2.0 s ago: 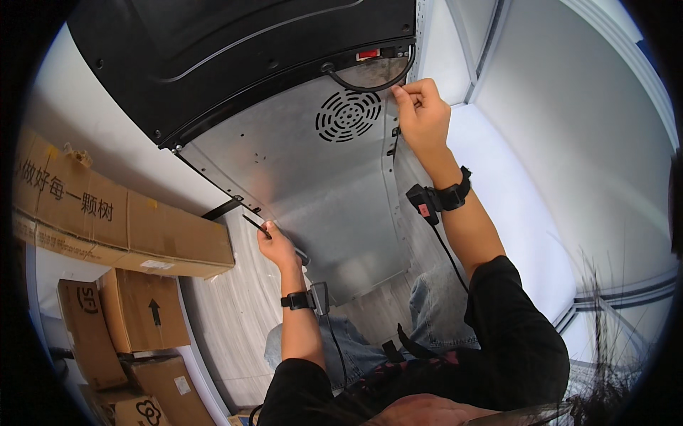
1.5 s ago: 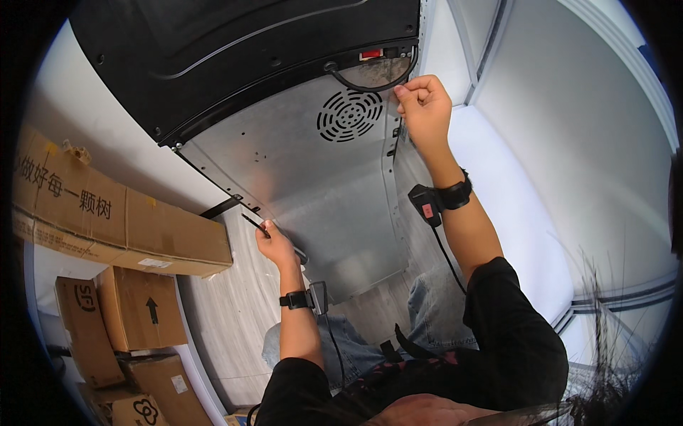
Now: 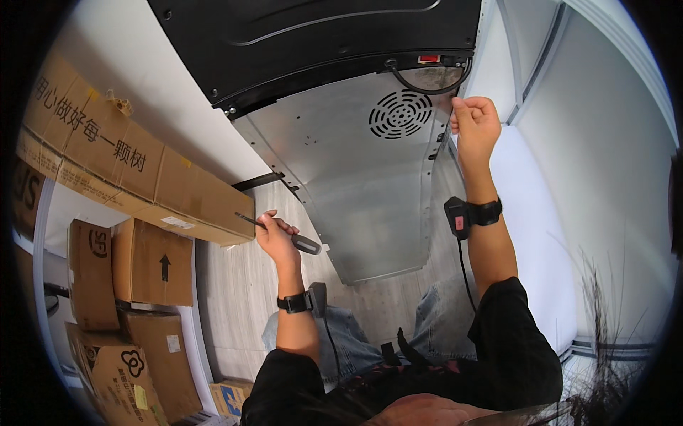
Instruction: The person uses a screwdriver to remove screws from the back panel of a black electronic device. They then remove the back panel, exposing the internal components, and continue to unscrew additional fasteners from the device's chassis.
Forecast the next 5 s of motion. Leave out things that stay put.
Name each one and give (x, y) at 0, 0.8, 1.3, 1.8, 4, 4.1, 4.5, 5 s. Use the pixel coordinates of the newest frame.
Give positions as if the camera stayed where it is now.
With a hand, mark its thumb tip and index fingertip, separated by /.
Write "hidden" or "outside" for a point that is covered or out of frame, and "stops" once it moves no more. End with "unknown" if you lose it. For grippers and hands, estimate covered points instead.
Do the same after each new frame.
gray-handled screwdriver: (284, 235) (461, 197) (478, 187) (471, 172) (480, 156) (481, 157) (484, 158) (487, 165)
left hand: (264, 214)/(276, 212) (444, 155)/(464, 166) (450, 120)/(464, 122) (448, 109)/(460, 112) (450, 111)/(460, 108) (449, 111)/(460, 108) (449, 112)/(459, 111) (456, 115)/(461, 108)
right hand: (457, 100)/(463, 106) (466, 236)/(481, 215) (478, 225)/(497, 210) (472, 211)/(492, 198) (491, 204)/(528, 191) (490, 204)/(527, 191) (501, 197)/(532, 189) (500, 203)/(522, 200)

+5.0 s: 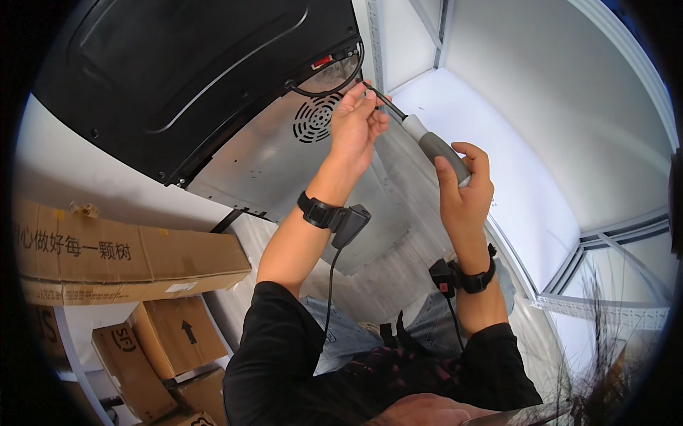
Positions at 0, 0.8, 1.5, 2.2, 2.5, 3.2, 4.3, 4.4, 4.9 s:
gray-handled screwdriver: (414, 127) (495, 151) (513, 140) (456, 165) (407, 194) (317, 260) (258, 165) (239, 161) (223, 174)
small metal screw: hidden hidden hidden (394, 160) (342, 199) (256, 242) (209, 86) (181, 95) (154, 135)
left hand: (370, 93)/(374, 84) (467, 147)/(466, 145) (469, 181)/(470, 178) (388, 162)/(394, 160) (335, 201)/(342, 199) (257, 235)/(265, 235) (245, 204)/(249, 202) (254, 201)/(254, 201) (280, 206)/(282, 212)
right hand: (435, 158)/(457, 146) (502, 167)/(504, 167) (520, 153)/(520, 155) (474, 174)/(471, 163) (432, 200)/(425, 187) (346, 272)/(338, 259) (258, 205)/(262, 175) (245, 193)/(246, 165) (240, 197)/(235, 176)

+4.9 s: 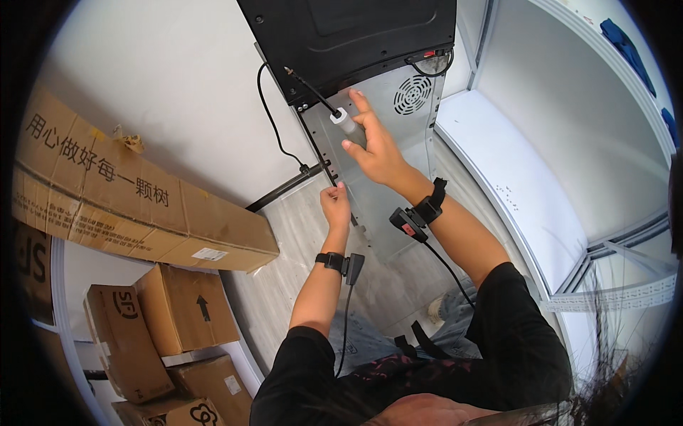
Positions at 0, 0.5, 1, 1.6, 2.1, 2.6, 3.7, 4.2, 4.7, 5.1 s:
gray-handled screwdriver: (341, 118) (341, 113) (340, 115) (342, 115) (380, 180) (369, 174) (355, 161) (352, 162) (350, 163) (357, 163)
small metal screw: (287, 69) (290, 62) (284, 70) (287, 69) (325, 137) (322, 130) (311, 129) (306, 131) (310, 131) (312, 130)
right hand: (349, 141)/(353, 122) (348, 138)/(352, 119) (349, 139)/(351, 121) (351, 139)/(354, 119) (389, 200)/(394, 182) (382, 196)/(387, 182) (378, 204)/(395, 174) (376, 200)/(409, 168) (371, 206)/(390, 174) (370, 200)/(386, 177)

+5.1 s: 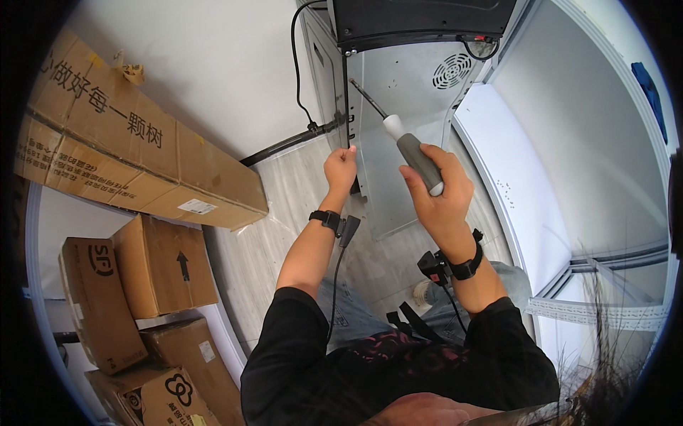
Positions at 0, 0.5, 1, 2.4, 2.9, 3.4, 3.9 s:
gray-handled screwdriver: (394, 127) (409, 124) (481, 137) (532, 170) (521, 167) (483, 172) (435, 187)
vented silver metal back panel: (404, 119) (403, 119) (393, 127) stops
small metal screw: hidden hidden hidden hidden (481, 163) (436, 163) (383, 173)
left hand: (354, 147)/(350, 159) (353, 147)/(349, 159) (344, 153)/(340, 163) (494, 189)/(492, 186) (478, 162)/(481, 164) (430, 162)/(435, 162) (377, 171)/(382, 173)
right hand: (401, 169)/(424, 148) (423, 163)/(443, 147) (516, 157)/(509, 148) (542, 179)/(538, 180) (533, 176)/(530, 174) (502, 175)/(498, 170) (459, 194)/(457, 186)

